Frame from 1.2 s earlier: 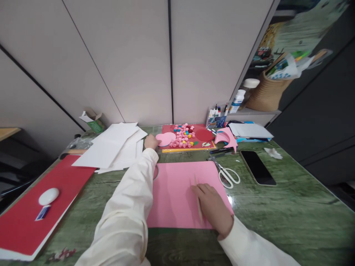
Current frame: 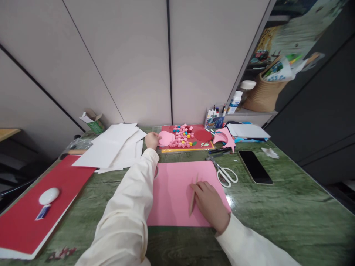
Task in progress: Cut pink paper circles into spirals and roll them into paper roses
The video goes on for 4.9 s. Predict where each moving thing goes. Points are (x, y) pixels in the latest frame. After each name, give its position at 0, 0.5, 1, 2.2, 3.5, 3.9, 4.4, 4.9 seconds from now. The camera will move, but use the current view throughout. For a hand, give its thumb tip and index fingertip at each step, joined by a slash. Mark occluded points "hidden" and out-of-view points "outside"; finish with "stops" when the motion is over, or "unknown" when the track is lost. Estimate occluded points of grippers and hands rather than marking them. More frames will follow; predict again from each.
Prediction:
pink paper circle: (166, 137) (166, 138) (165, 139) (188, 178) (182, 180) (177, 171) (181, 178) (181, 182)
white-handled scissors: (222, 172) (222, 172) (222, 172) (222, 172) (208, 181) (207, 184) stops
left hand: (161, 137)/(158, 137) (159, 137)/(157, 136) (158, 136)/(157, 135) (186, 189)/(184, 182) (175, 188)/(175, 185) (176, 184)/(173, 178) (173, 186)/(174, 181) (172, 188)/(175, 179)
right hand: (197, 194)/(191, 189) (197, 194)/(191, 189) (198, 193)/(192, 189) (199, 181)/(200, 188) (205, 186)/(202, 191) (202, 187)/(202, 194) (203, 187)/(203, 199) (203, 189)/(205, 203)

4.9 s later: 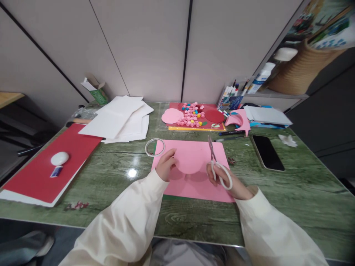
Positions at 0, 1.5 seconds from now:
pink paper circle: (189, 158) (179, 148)
white-handled scissors: (216, 163) (208, 173)
left hand: (179, 162)/(183, 155) (179, 153)/(175, 146)
right hand: (212, 166)/(213, 179) (203, 176)/(210, 184)

